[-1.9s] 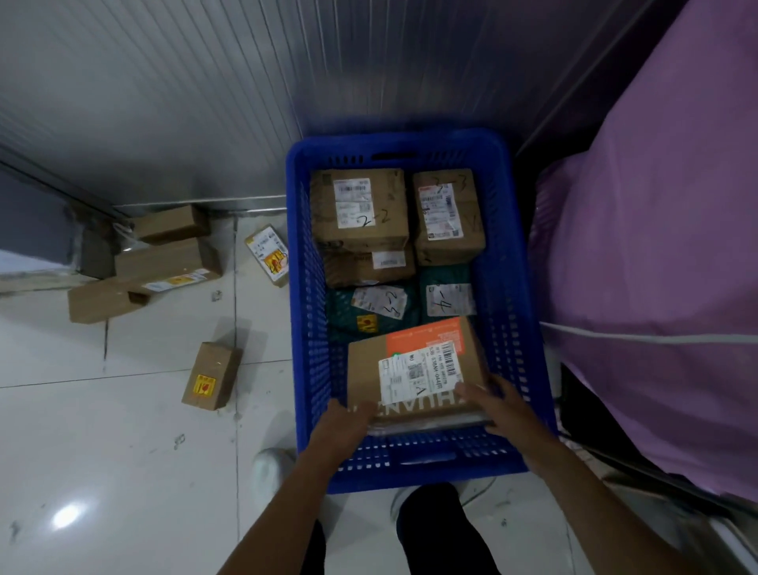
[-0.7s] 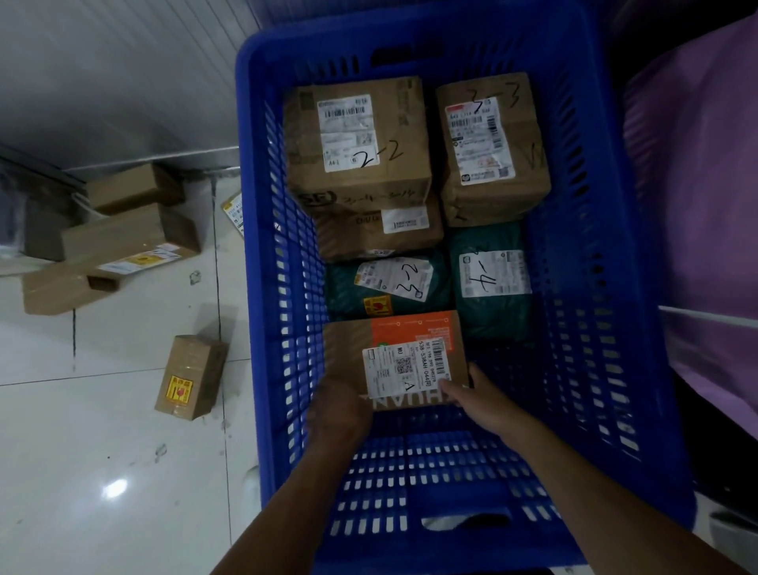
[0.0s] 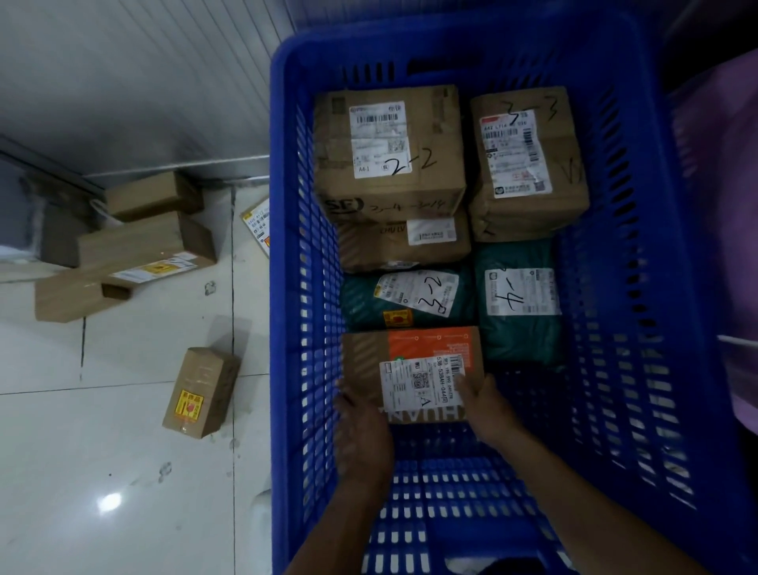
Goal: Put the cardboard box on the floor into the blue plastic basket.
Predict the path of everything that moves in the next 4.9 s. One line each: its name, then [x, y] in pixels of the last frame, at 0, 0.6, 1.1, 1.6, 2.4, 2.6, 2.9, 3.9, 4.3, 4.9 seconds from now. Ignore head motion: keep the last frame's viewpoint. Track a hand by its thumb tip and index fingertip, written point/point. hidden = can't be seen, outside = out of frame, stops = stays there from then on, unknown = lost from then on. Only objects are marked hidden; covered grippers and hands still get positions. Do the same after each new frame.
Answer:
long cardboard box marked 4-4: [147, 249] [147, 249] [147, 249] [147, 249] [146, 247] [142, 248] [99, 233] hidden hidden hidden
left hand: [365, 414]/[336, 377] [396, 431]/[390, 388] [304, 425]/[326, 457] [47, 354]/[84, 355] [105, 276]/[96, 270] [91, 275]/[85, 263] [27, 258]/[15, 243] unknown
right hand: [457, 371]/[467, 379] [463, 372]/[495, 377] [463, 366]/[466, 417] [147, 313]/[143, 335] [154, 255]/[185, 248] [150, 252]/[180, 251] [103, 224]/[116, 223] unknown

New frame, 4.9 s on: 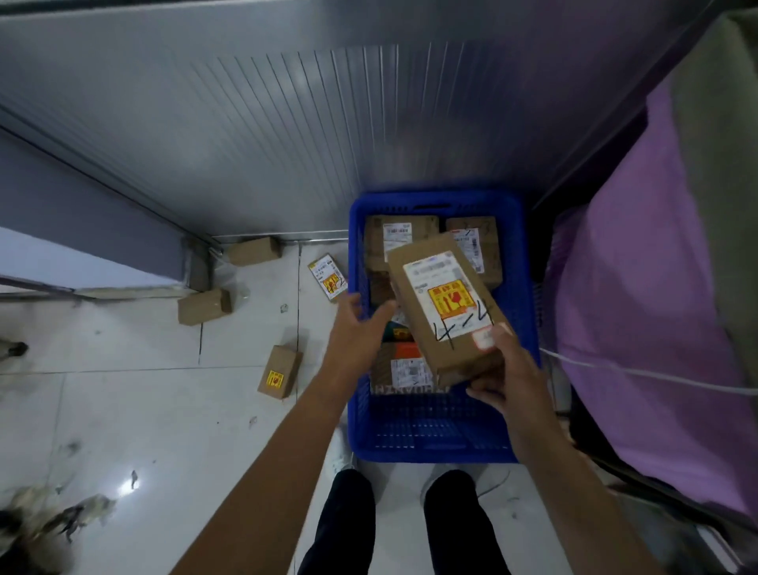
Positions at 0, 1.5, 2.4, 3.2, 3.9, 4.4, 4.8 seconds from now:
long cardboard box marked 4-4: [448, 308] [422, 327] [407, 322] stops
left hand: [396, 299]/[368, 291] [393, 330]/[388, 332] [385, 330]/[375, 333] [407, 379]/[408, 375] [406, 345]/[414, 360] [404, 333]/[414, 337] [299, 321]/[313, 321]
right hand: [493, 328]/[482, 334] [451, 317]/[454, 311] [429, 316]/[433, 316] [430, 319]/[434, 317] [433, 321]/[449, 318] [426, 325]/[426, 334] [331, 304]/[337, 301]

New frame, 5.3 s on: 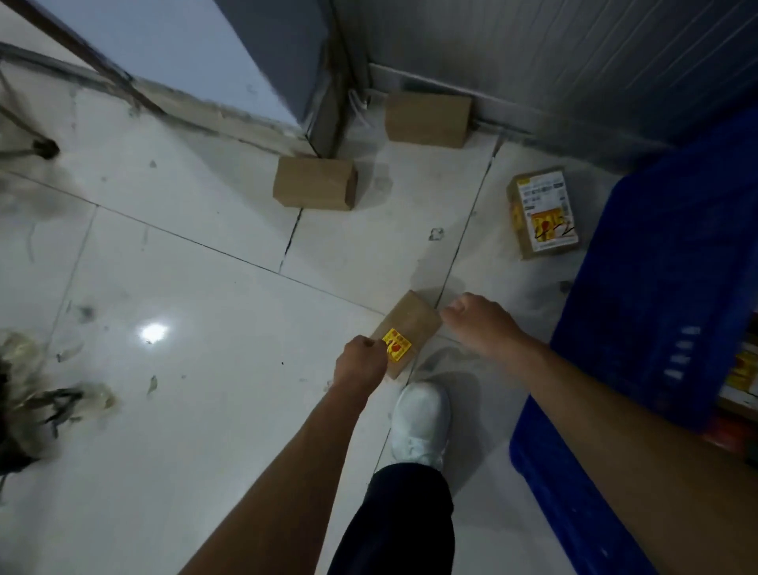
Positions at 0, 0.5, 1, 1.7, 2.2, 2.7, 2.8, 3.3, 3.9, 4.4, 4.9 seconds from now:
small cardboard box with yellow stickers: [405, 331] [399, 333] [466, 291] outside outside outside outside outside outside outside outside
left hand: [383, 345]/[385, 354] [372, 351]/[374, 357] [408, 278]/[397, 280] outside outside outside outside outside outside outside outside
right hand: [448, 309]/[453, 324] [424, 326]/[429, 319] [520, 302]/[532, 302] outside outside outside outside outside outside outside outside

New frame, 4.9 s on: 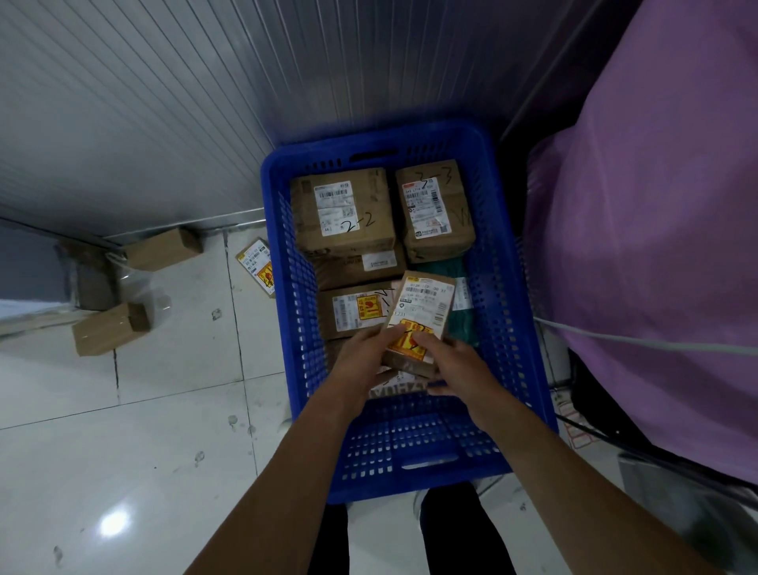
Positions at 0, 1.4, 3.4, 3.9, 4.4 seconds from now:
small cardboard box with yellow stickers: [419, 321] [442, 278] hidden [440, 276] [440, 276]
small cardboard box with yellow sticker marked 4-2: [257, 266] hidden [260, 270] [189, 287] [245, 233]
left hand: [404, 326]/[405, 327] [421, 297]/[415, 281] [240, 275]/[239, 257] [174, 277]/[164, 266] [209, 221]/[212, 223]
right hand: [416, 331]/[416, 337] [443, 279]/[433, 292] [272, 279]/[300, 279] [206, 294]/[231, 292] [275, 247]/[287, 242]

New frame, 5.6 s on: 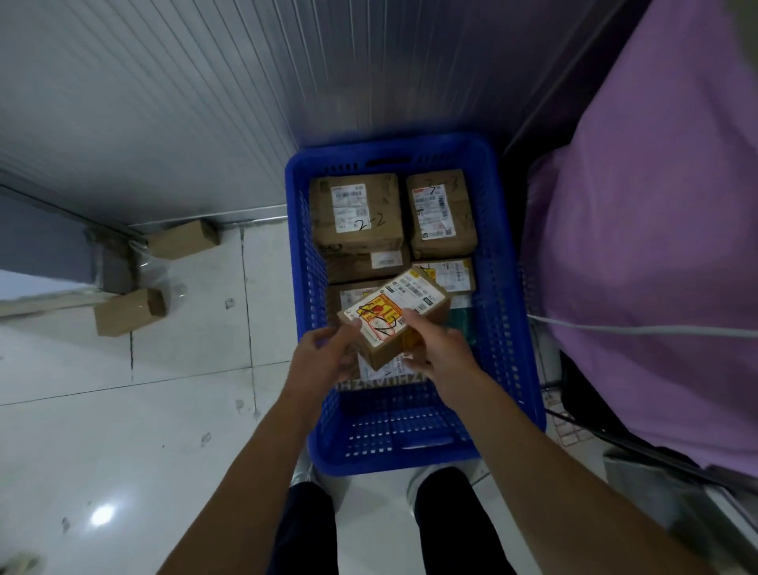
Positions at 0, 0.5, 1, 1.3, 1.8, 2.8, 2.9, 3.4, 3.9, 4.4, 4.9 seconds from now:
small cardboard box with yellow sticker marked 4-2: [394, 315] [452, 322] [452, 314] stops
left hand: [357, 320]/[346, 328] [421, 334]/[421, 320] [433, 339]/[434, 334] [427, 326]/[423, 337] [422, 357]/[417, 332] [418, 363]/[407, 334] [419, 360]/[413, 333] [434, 348]/[420, 331] [381, 331]/[385, 343] [205, 316]/[219, 318] [121, 341]/[130, 347]
right hand: [401, 314]/[405, 322] [447, 328]/[451, 328] [454, 320]/[454, 319] [454, 312]/[454, 312] [439, 316]/[440, 319] [443, 316]/[444, 318] [443, 316]/[442, 321] [444, 312]/[435, 334] [409, 326]/[412, 359] [248, 290]/[254, 314] [171, 315]/[175, 321]

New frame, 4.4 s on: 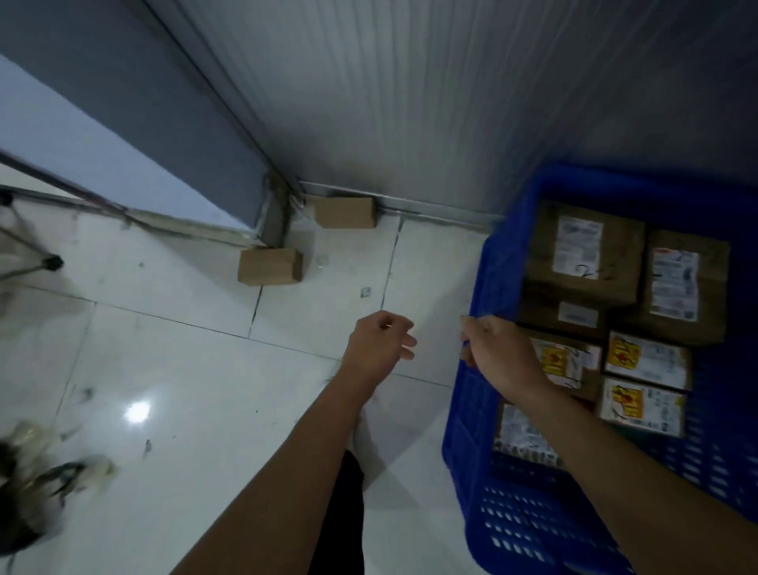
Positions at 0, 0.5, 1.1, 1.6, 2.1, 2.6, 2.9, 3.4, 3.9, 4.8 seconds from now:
small plain cardboard box with white label: [270, 266] [270, 266] [273, 271] [309, 279] [412, 275] [544, 349] [569, 396] [585, 388] [669, 394] [614, 387]
left hand: [402, 325]/[412, 331] [273, 304]/[275, 311] [252, 287]/[246, 284] [274, 286]/[272, 281] [372, 281]/[371, 288] [531, 369]/[491, 335] [568, 395]/[543, 354] [632, 355]/[559, 332] [669, 413]/[636, 421] [657, 354]/[625, 327]
right hand: [464, 314]/[458, 344] [331, 295]/[328, 301] [285, 283]/[291, 275] [324, 285]/[331, 274] [452, 293]/[469, 263] [642, 413]/[650, 358] [634, 461]/[666, 407] [629, 450]/[686, 393] [688, 431]/[670, 418] [661, 389]/[655, 380]

